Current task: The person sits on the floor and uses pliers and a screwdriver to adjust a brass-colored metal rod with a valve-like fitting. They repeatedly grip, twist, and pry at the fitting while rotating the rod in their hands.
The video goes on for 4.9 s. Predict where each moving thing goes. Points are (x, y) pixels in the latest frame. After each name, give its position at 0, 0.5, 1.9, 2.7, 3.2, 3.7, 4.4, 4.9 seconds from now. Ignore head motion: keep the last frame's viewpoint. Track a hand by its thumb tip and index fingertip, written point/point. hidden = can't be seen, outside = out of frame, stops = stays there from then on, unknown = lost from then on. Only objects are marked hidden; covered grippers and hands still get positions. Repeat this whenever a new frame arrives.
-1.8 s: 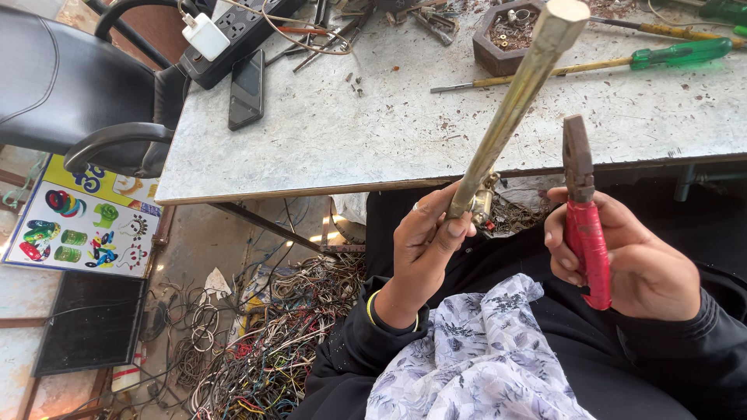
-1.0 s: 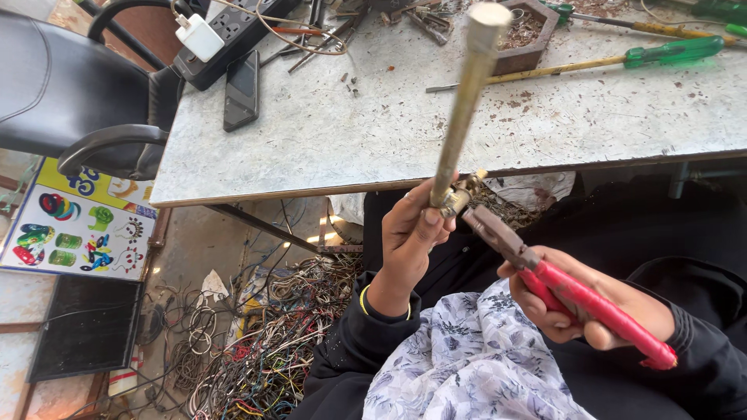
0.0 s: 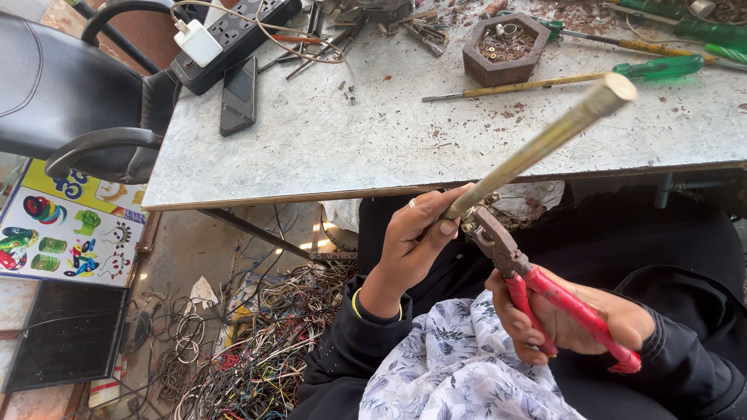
brass rod with valve fitting: (486, 187) (505, 209) (500, 230) (503, 238) (438, 201) (450, 211) (446, 210) (438, 198)
red-handled pliers: (531, 283) (528, 287) (531, 302) (532, 312) (530, 303) (534, 304) (527, 309) (535, 308)
left hand: (457, 226)/(467, 187) (470, 233)/(483, 200) (463, 251)/(457, 247) (465, 258)/(451, 256) (420, 229)/(437, 257) (428, 230)/(437, 266) (426, 233)/(433, 264) (420, 228)/(432, 257)
right hand: (615, 332)/(487, 286) (548, 331)/(505, 307) (550, 341)/(514, 322) (550, 349)/(506, 328) (549, 331)/(500, 321) (570, 319)/(500, 318) (561, 323)/(492, 319) (565, 318)/(494, 314)

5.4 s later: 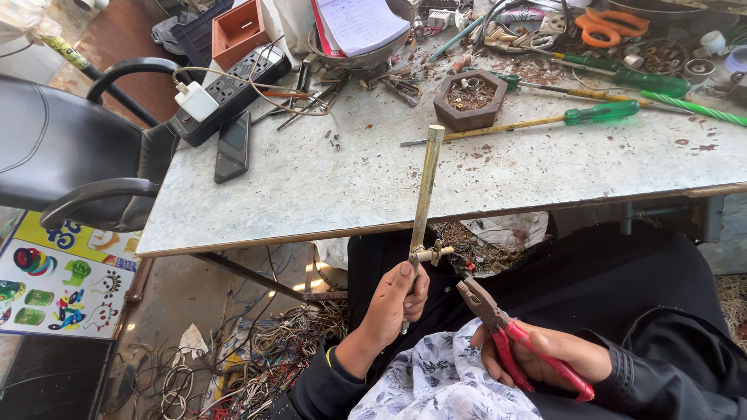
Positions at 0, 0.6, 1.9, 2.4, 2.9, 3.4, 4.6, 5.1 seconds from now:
brass rod with valve fitting: (419, 233) (419, 232) (462, 243) (454, 239) (458, 241) (463, 242) (355, 198) (337, 205)
red-handled pliers: (511, 335) (511, 305) (515, 325) (513, 321) (512, 315) (516, 315) (516, 328) (576, 286)
left hand: (404, 265)/(416, 293) (403, 266)/(419, 290) (429, 278)/(453, 292) (429, 275)/(452, 279) (439, 282)/(451, 266) (442, 282)/(457, 270) (367, 225)/(382, 212) (354, 226)/(366, 216)
right hand: (539, 327)/(475, 343) (528, 295)/(481, 297) (528, 339)/(478, 323) (525, 334)/(476, 317) (520, 325)/(476, 306) (531, 329)/(479, 308) (526, 341)/(478, 325) (590, 303)/(533, 280)

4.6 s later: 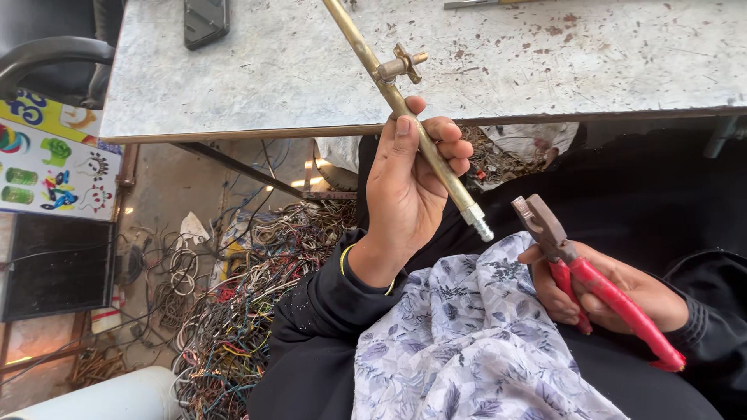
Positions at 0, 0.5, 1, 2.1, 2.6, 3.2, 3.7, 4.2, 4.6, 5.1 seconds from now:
brass rod with valve fitting: (384, 82) (359, 91) (357, 101) (534, 125) outside outside outside outside outside outside
red-handled pliers: (575, 272) (670, 227) (621, 258) (690, 33) stops
left hand: (399, 124)/(423, 107) (381, 125)/(400, 112) (389, 127)/(401, 116) (547, 193)/(558, 169) (552, 200)/(556, 160) (544, 192)/(547, 161) (541, 195)/(543, 162) (533, 195)/(536, 162) (525, 193)/(528, 163) (527, 192)/(527, 160)
right hand: (590, 291)/(521, 259) (683, 250)/(603, 212) (623, 297)/(562, 240) (516, 223)/(507, 188) outside outside outside outside outside outside

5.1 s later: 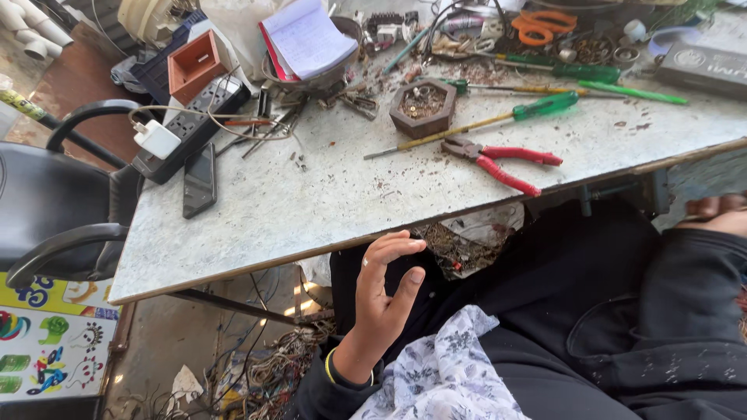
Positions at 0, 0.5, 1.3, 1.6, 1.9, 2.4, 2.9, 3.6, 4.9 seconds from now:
brass rod with valve fitting: (719, 194) (649, 179) (376, 201) (377, 201) (371, 206) (367, 203) (360, 197) (403, 211) (425, 249)
red-handled pliers: (495, 160) (495, 160) (485, 165) (492, 162) (537, 187) (550, 196) (526, 221) (482, 279) (456, 302)
left hand: (424, 270)/(417, 249) (451, 280)/(447, 250) (384, 249)/(381, 227) (375, 247)/(378, 223) (363, 240)/(382, 220) (356, 239)/(388, 223) (356, 239)/(371, 214) (389, 253)/(384, 227) (401, 265)/(394, 241)
right hand: outside/(739, 186) (586, 207)/(589, 203) (503, 168)/(501, 148) (507, 164)/(509, 158) (545, 188)/(542, 179) (546, 207)/(535, 200) (519, 241)/(509, 215) (510, 303)/(455, 289) (493, 333)/(425, 313)

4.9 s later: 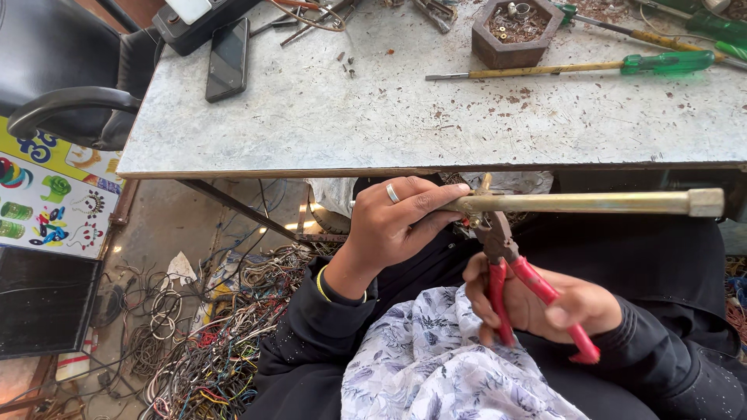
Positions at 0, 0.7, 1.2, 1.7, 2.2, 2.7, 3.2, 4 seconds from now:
brass rod with valve fitting: (496, 203) (439, 147) (426, 154) (452, 160) (477, 175) (466, 169) (488, 183) (493, 213)
red-handled pliers: (514, 271) (515, 257) (513, 261) (515, 265) (517, 259) (512, 237) (528, 218) (536, 229)
left hand: (458, 214)/(462, 186) (409, 187)/(413, 170) (414, 181)/(432, 174) (431, 197)/(445, 187) (450, 204)/(453, 191) (458, 207)/(481, 204) (471, 198)/(486, 228) (496, 253)/(493, 219)
right hand: (556, 316)/(467, 272) (576, 262)/(467, 253) (534, 298)/(471, 244) (513, 318)/(468, 245) (528, 297)/(467, 244) (492, 255)/(484, 230) (520, 221)/(528, 193) (528, 233)/(531, 209)

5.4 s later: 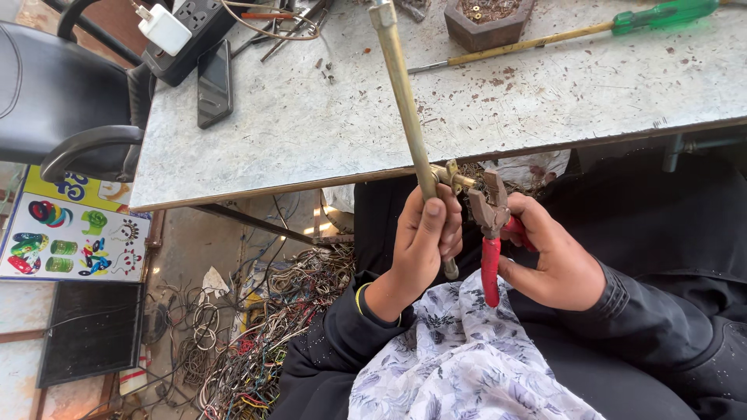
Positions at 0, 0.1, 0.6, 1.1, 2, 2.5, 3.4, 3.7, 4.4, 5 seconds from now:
brass rod with valve fitting: (423, 166) (422, 167) (420, 172) (417, 174) (418, 174) (421, 178) (463, 174) (482, 194) (463, 178) (459, 177)
red-handled pliers: (497, 231) (498, 231) (498, 235) (505, 239) (505, 241) (499, 244) (520, 221) (524, 224) (497, 225) (510, 226)
left hand: (432, 205)/(454, 209) (421, 202)/(450, 211) (408, 198)/(439, 210) (403, 197)/(431, 222) (405, 187)/(413, 225) (407, 192)/(411, 231) (461, 230)/(460, 199) (468, 238)/(460, 208) (456, 213)/(459, 202) (451, 221)/(444, 189)
right hand: (495, 263)/(490, 208) (496, 261)/(490, 210) (499, 266)/(493, 214) (499, 286)/(495, 210) (513, 255)/(487, 222) (499, 265)/(493, 212) (523, 228)/(511, 190) (531, 230)/(511, 187) (475, 261)/(499, 196) (504, 235)/(508, 196)

